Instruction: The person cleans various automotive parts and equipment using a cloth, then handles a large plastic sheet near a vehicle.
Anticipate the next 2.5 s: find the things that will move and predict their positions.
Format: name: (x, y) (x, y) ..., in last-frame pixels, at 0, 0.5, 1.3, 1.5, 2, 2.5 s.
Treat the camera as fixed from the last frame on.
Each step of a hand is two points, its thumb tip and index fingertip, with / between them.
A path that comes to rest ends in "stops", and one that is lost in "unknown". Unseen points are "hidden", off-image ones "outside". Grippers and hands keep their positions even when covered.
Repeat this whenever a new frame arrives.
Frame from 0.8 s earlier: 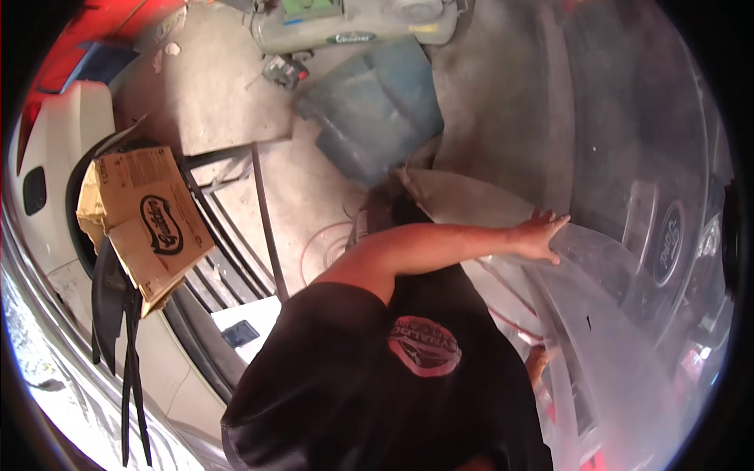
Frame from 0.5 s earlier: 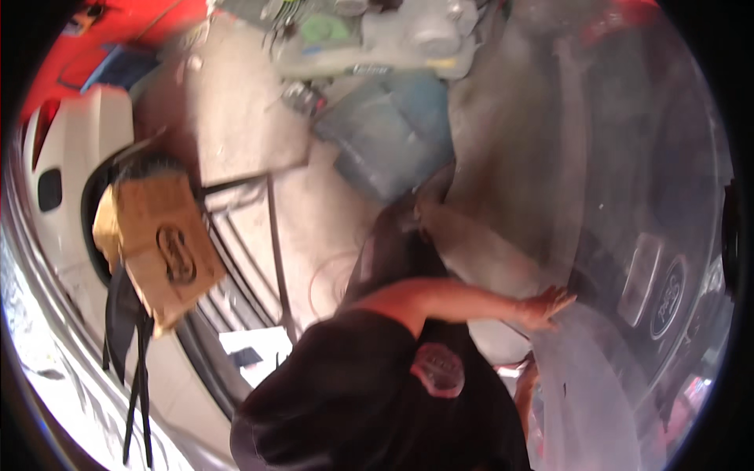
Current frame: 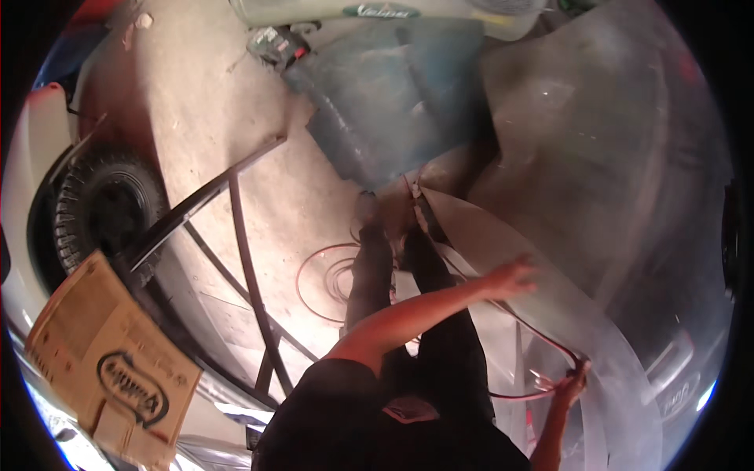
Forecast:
blue-gray flexible mat: (389, 100) (393, 95) (415, 42) outside hidden hidden
large translucent plastic sheet: (577, 324) (570, 289) (579, 334) (566, 327) (529, 345) (522, 331)
red air hose with nozzle: (560, 353) (580, 364) (525, 323) (512, 311) (473, 313) (424, 304)
left hand: (526, 283)/(532, 264) (332, 151)/(321, 154) (474, 48)/(449, 8) unknown
right hand: (587, 366)/(577, 361) (603, 363)/(596, 368) (571, 316)/(570, 312) (564, 314)/(564, 311) (527, 327)/(528, 326) (490, 321)/(490, 329)

